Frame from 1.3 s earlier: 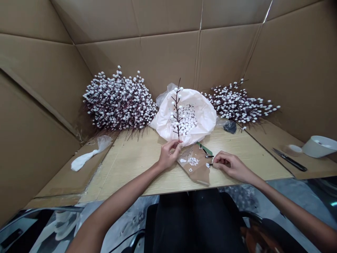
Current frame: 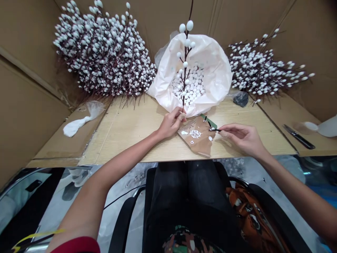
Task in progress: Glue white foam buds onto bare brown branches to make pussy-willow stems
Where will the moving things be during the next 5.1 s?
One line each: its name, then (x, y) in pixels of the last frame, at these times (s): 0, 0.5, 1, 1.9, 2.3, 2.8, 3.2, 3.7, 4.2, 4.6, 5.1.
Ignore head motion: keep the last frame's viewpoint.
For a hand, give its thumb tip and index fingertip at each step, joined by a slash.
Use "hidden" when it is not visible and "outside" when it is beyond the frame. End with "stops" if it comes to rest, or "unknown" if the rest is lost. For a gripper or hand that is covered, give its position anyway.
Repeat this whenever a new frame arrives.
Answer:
brown branch with white buds: (185, 62) (185, 68) (186, 70) (192, 71) (193, 71) (193, 71) (193, 71) (174, 76) (176, 77) (178, 77) (180, 76)
small black glue applicator stick: (217, 130) (185, 125) (186, 128) (187, 132) (187, 130) (187, 132) (188, 132) (196, 95) (191, 85) (190, 87) (187, 91)
right hand: (221, 134)/(220, 131) (193, 124)/(188, 125) (192, 127)/(187, 129) (193, 130)/(189, 134) (192, 129)/(189, 132) (194, 129)/(191, 133) (193, 131)/(190, 134) (201, 99)/(200, 99) (195, 91)/(194, 89) (194, 96)/(192, 91) (193, 99)/(189, 97)

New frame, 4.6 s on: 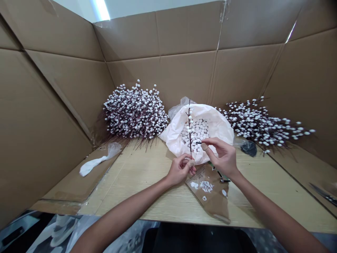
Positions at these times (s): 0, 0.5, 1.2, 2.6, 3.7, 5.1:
brown branch with white buds: (190, 129) (191, 129) (191, 130) (203, 130) (202, 131) (204, 133)
small black glue applicator stick: (200, 143) (197, 146) (203, 141) (211, 133) (226, 123) (215, 115)
left hand: (196, 161)/(194, 162) (197, 162)/(195, 162) (196, 162)/(195, 162) (198, 166)/(199, 167) stops
right hand: (204, 147)/(202, 144) (204, 150)/(200, 148) (208, 147)/(206, 143) (215, 138)/(215, 133) (229, 130)/(230, 126) (222, 121)/(219, 116)

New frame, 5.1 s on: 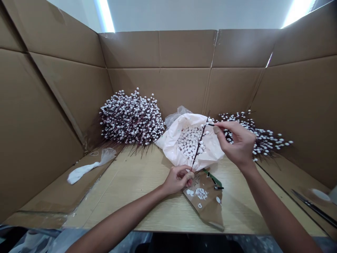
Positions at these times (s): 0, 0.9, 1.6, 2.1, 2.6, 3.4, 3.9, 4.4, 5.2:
small black glue applicator stick: (211, 124) (211, 126) (219, 108) (220, 109) (219, 110) (222, 110) (222, 111) (220, 171) (225, 196)
right hand: (217, 131)/(215, 126) (217, 131)/(214, 127) (222, 110)/(222, 109) (222, 111)/(223, 110) (222, 112)/(222, 111) (224, 112)/(225, 111) (224, 113)/(225, 112) (225, 171)/(221, 169) (229, 195)/(224, 193)

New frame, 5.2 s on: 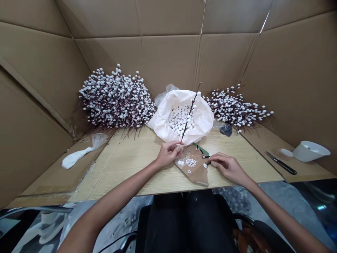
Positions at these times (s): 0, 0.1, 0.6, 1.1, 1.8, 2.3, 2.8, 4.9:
brown branch with white buds: (189, 115) (190, 115) (189, 114) (184, 107) (172, 71) (176, 29) (177, 34) (162, 105)
left hand: (184, 147)/(185, 145) (184, 148)/(185, 146) (185, 149)/(186, 146) (180, 140)/(180, 141) (180, 92)/(179, 90) (184, 76)/(184, 72) (184, 78)/(183, 73) (163, 120)/(158, 119)
right hand: (212, 162)/(209, 161) (215, 162)/(211, 155) (185, 147)/(183, 142) (178, 135)/(178, 138) (187, 106)/(185, 108) (178, 134)/(180, 133) (179, 128)/(176, 130) unknown

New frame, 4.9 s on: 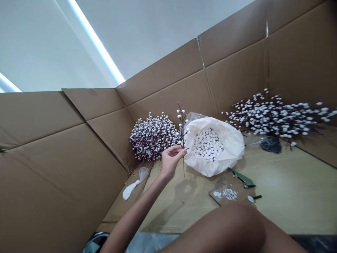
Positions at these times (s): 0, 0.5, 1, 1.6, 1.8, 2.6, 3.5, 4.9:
brown branch with white buds: (183, 138) (188, 127) (191, 111) (183, 107) (181, 106) (183, 101) (183, 100) (185, 106)
left hand: (186, 151)/(183, 149) (195, 142)/(192, 140) (199, 126)/(196, 125) (195, 125)/(191, 124) (193, 125)/(189, 123) (196, 126)/(192, 123) stops

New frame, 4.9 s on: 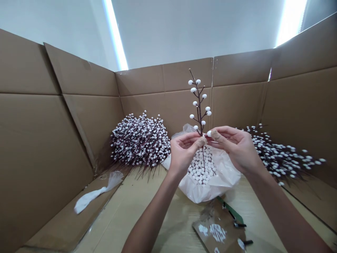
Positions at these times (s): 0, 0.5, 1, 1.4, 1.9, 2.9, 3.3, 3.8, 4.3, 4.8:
brown branch with white buds: (200, 115) (198, 114) (189, 117) (195, 115) (175, 125) (184, 131) (189, 131) stops
white foam bud: (209, 134) (208, 133) (200, 129) (197, 130) (183, 138) (189, 150) (191, 156) stops
left hand: (209, 140)/(202, 136) (208, 140)/(202, 135) (199, 136)/(193, 132) (186, 133)/(189, 129) (178, 128)/(174, 124) (192, 139)/(182, 136) (195, 142)/(186, 139) stops
right hand: (213, 135)/(210, 133) (211, 136)/(209, 132) (202, 152)/(197, 145) (194, 163)/(195, 161) (184, 169)/(186, 172) (201, 169)/(197, 167) (199, 170)/(194, 170) (197, 172)/(195, 173) (194, 165)/(194, 162) (194, 155)/(194, 153)

